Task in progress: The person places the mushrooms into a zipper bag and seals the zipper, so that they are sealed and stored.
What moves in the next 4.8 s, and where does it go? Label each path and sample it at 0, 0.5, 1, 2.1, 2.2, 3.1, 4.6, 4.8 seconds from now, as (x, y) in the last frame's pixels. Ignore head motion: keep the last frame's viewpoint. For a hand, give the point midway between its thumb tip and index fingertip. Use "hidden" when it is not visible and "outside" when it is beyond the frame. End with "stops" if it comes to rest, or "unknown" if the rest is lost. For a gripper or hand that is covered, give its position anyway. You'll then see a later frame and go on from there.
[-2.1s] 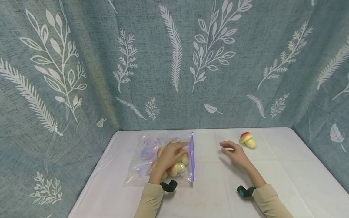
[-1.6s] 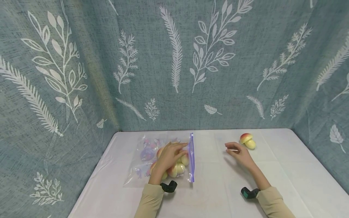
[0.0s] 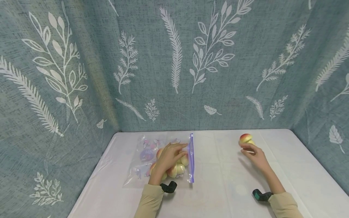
yellow mushroom with red cap: (246, 140) (246, 140) (246, 140) (248, 142) (247, 142) (248, 142) (237, 141) (235, 141)
right hand: (232, 146) (239, 145) (246, 143) (242, 142) (242, 142) (242, 141) (232, 141) (230, 141)

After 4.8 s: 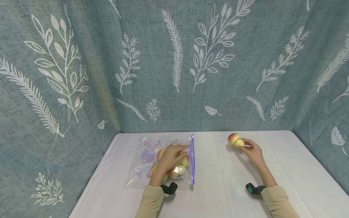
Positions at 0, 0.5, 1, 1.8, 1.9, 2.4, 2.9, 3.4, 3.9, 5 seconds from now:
yellow mushroom with red cap: (236, 140) (230, 140) (226, 141) (220, 144) (219, 145) (214, 147) (211, 149) (207, 152) (203, 155) (199, 157)
right hand: (231, 141) (225, 141) (221, 142) (215, 145) (214, 145) (210, 147) (207, 149) (203, 151) (200, 154) (194, 155)

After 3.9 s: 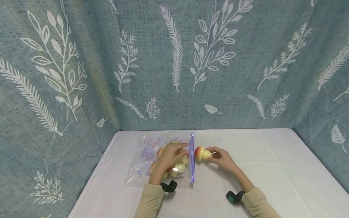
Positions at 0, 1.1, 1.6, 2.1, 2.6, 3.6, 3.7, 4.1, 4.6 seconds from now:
yellow mushroom with red cap: (203, 154) (198, 156) (197, 156) (196, 155) (195, 155) (191, 154) (191, 154) (189, 155) (187, 154)
right hand: (199, 153) (193, 154) (192, 154) (191, 153) stops

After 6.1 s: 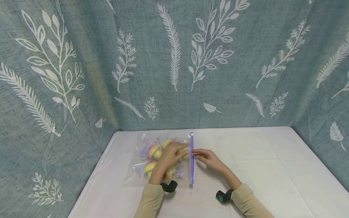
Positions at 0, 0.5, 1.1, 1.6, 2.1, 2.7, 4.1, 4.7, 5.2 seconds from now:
left hand: (182, 147) (182, 148) (183, 148) (183, 148) (184, 149) (185, 150) (185, 142) (184, 136) (184, 133)
right hand: (187, 152) (187, 153) (187, 153) (187, 154) (189, 154) (190, 156) (189, 173) (188, 180) (186, 181)

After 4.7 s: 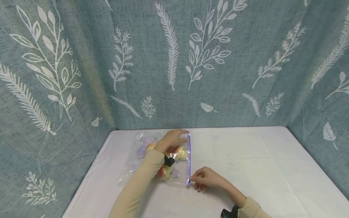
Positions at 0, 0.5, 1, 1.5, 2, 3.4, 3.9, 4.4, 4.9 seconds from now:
right hand: (184, 179) (182, 180) (181, 178) (181, 175) (180, 175) (181, 179) (182, 177) (182, 172) (183, 165)

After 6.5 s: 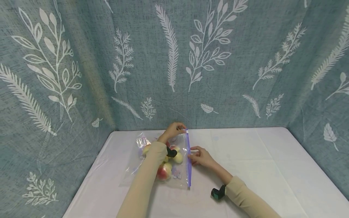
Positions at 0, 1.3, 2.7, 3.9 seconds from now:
right hand: (182, 151) (181, 142) (182, 132) (183, 134)

